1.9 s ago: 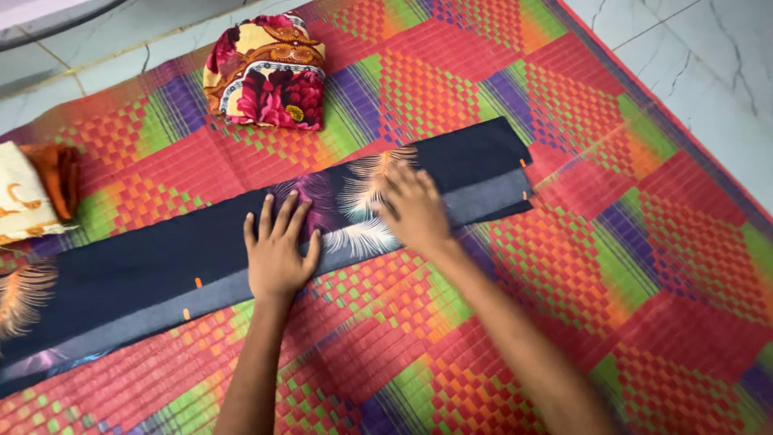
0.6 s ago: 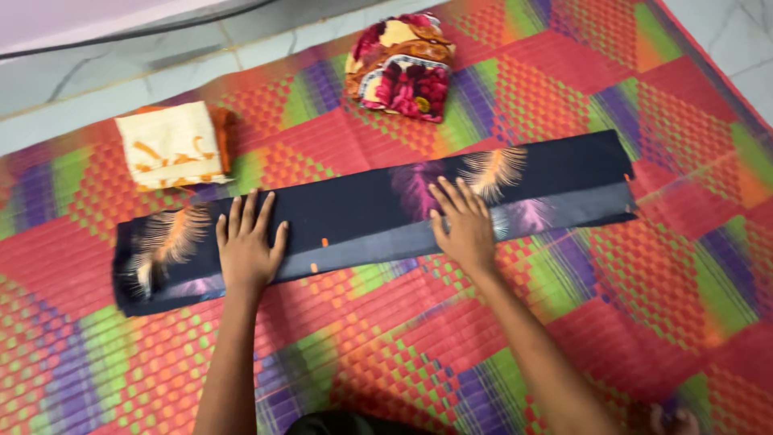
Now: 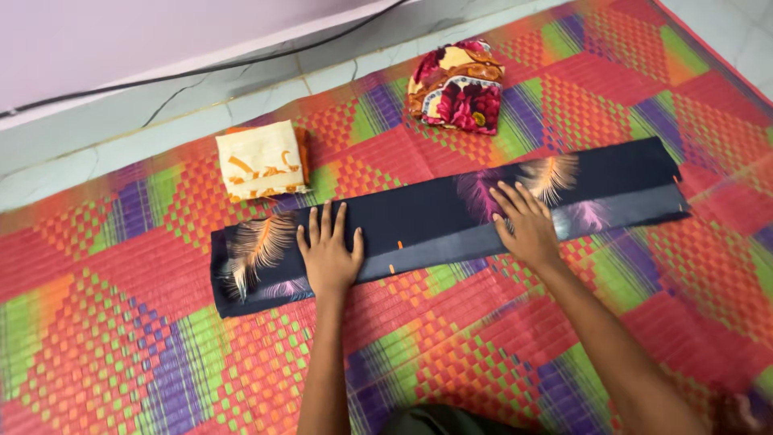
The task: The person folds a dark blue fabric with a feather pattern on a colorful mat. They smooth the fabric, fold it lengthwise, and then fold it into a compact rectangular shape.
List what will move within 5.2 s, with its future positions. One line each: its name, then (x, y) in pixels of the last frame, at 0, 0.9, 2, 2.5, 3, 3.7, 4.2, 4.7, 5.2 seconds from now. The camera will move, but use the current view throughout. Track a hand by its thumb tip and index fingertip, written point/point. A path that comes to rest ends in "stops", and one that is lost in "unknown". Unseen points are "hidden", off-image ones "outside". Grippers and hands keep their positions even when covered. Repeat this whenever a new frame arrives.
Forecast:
left hand: (358, 230)/(340, 202) (358, 232)/(340, 205) (476, 239)/(454, 208) (428, 239)/(420, 211) (298, 241)/(269, 220) (292, 237)/(268, 218) (405, 219)/(383, 193) (450, 224)/(435, 194) (527, 226)/(512, 197)
right hand: (495, 215)/(493, 187) (495, 221)/(494, 193) (512, 208)/(516, 181) (457, 213)/(459, 190) (457, 208)/(459, 183) (402, 231)/(398, 201) (428, 225)/(425, 199) (573, 203)/(574, 176) (549, 213)/(552, 187)

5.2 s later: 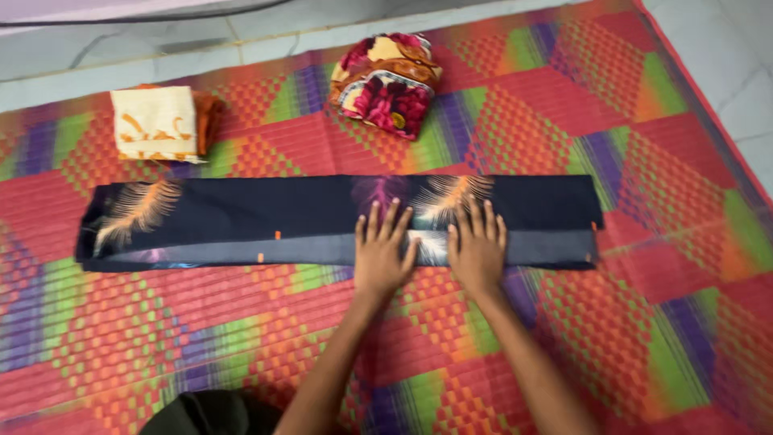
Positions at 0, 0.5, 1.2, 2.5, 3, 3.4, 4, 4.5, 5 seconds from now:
dark blue feather-print fabric: (344, 221) (344, 221) (344, 221) (344, 221) (344, 221) (344, 221) (351, 218) (422, 218) (422, 218)
left hand: (417, 238)/(407, 206) (422, 234)/(414, 203) (391, 232)/(387, 194) (144, 215)/(113, 190) (122, 218)/(92, 214) (124, 217)/(104, 225) (135, 228)/(120, 227) (314, 242)/(308, 202) (382, 243)/(376, 204)
right hand: (451, 228)/(459, 201) (574, 212)/(585, 182) (417, 222)/(415, 194) (273, 223)/(275, 196) (274, 221)/(275, 195) (274, 220)/(274, 195) (294, 234)/(287, 206) (439, 216)/(445, 187) (509, 209)/(508, 182)

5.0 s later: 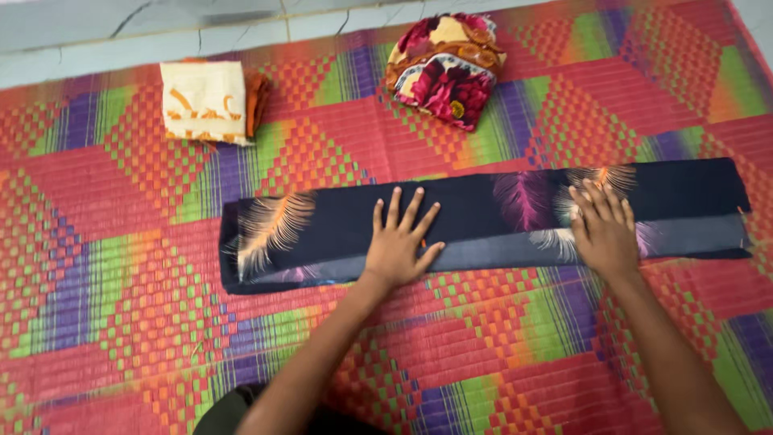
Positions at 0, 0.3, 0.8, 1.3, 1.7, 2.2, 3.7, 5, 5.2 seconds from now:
dark blue feather-print fabric: (483, 222) (483, 222) (497, 227) (488, 217) (491, 220) (509, 227) (523, 227) (525, 221) (530, 220)
left hand: (443, 246)/(437, 205) (367, 242)/(359, 200) (290, 229)/(263, 228) (277, 218)/(262, 211) (281, 210)/(269, 200) (324, 232)/(307, 196) (368, 251)/(357, 214) (351, 220)/(323, 209) (357, 227)/(331, 218)
right hand: (574, 216)/(575, 188) (567, 212)/(569, 181) (306, 263)/(306, 228) (286, 298)/(290, 239) (329, 284)/(319, 247) (321, 279)/(329, 234) (393, 227)/(388, 205) (369, 237)/(367, 210) (367, 237)/(365, 211)

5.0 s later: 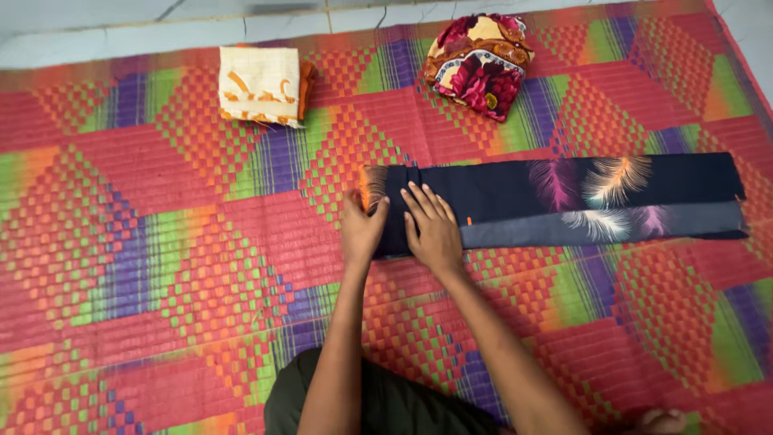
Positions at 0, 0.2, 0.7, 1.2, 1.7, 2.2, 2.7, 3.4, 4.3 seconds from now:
dark blue feather-print fabric: (550, 203) (552, 203) (547, 201) (568, 192) (571, 203) (571, 200) (577, 213) (562, 208) (565, 205)
left hand: (387, 199)/(356, 189) (389, 207)/(360, 199) (395, 198)/(381, 195) (431, 169)/(420, 171) (467, 226)/(460, 188) (451, 223)/(455, 192) (438, 229)/(412, 210) (437, 231)/(415, 224) (450, 235)/(435, 198)
right hand: (406, 215)/(405, 190) (406, 214)/(404, 190) (408, 229)/(409, 194) (443, 236)/(439, 229) (479, 264)/(480, 250) (460, 228)/(463, 201) (466, 229)/(470, 202) (455, 233)/(460, 208) (474, 167)/(478, 140)

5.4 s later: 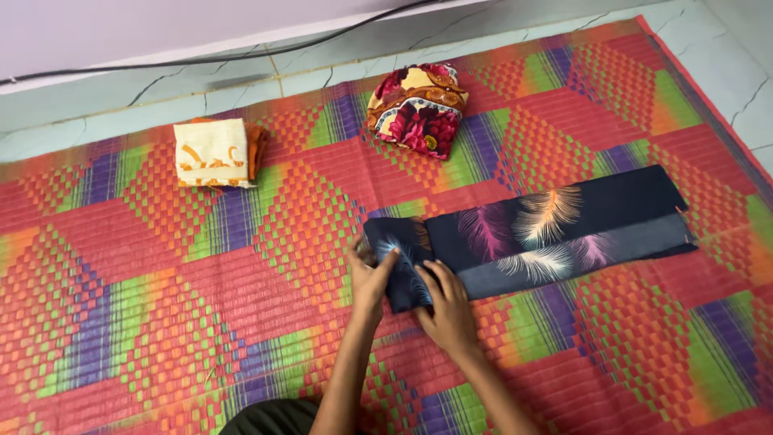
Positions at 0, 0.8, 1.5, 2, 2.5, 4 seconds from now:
dark blue feather-print fabric: (525, 242) (554, 242) (537, 232) (541, 243) (548, 243) (520, 251)
left hand: (394, 251)/(362, 234) (456, 268)/(447, 237) (443, 263)/(424, 235) (441, 269)/(430, 243) (454, 270)/(435, 235) (475, 303)/(469, 255)
right hand: (418, 307)/(418, 267) (482, 280)/(501, 253) (483, 268)/(491, 257) (449, 293)/(458, 255) (465, 283)/(476, 249) (462, 226)/(455, 205)

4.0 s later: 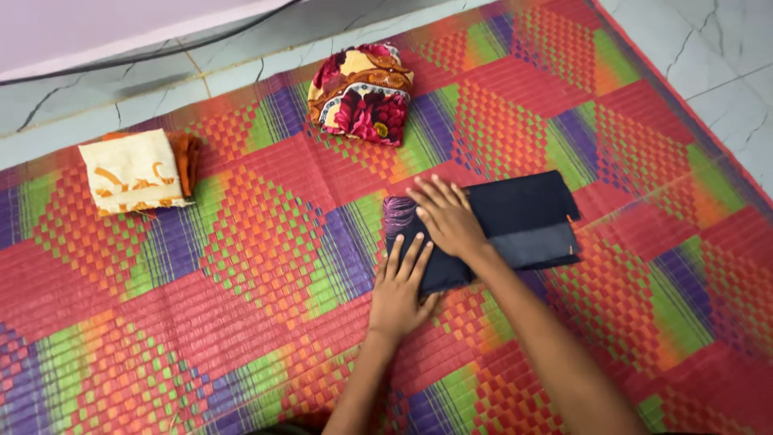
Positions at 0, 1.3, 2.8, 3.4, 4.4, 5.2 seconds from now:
dark blue feather-print fabric: (483, 230) (461, 226) (426, 230) (421, 230) (404, 242) (398, 239)
left hand: (442, 294)/(429, 244) (419, 257)/(395, 222) (443, 283)/(436, 243) (418, 261)/(390, 224) (402, 250)/(375, 219) (371, 241)/(330, 233)
right hand: (421, 212)/(411, 189) (422, 279)/(431, 240) (463, 262)/(486, 244) (407, 209)/(400, 184) (405, 298)/(422, 237) (443, 261)/(430, 250)

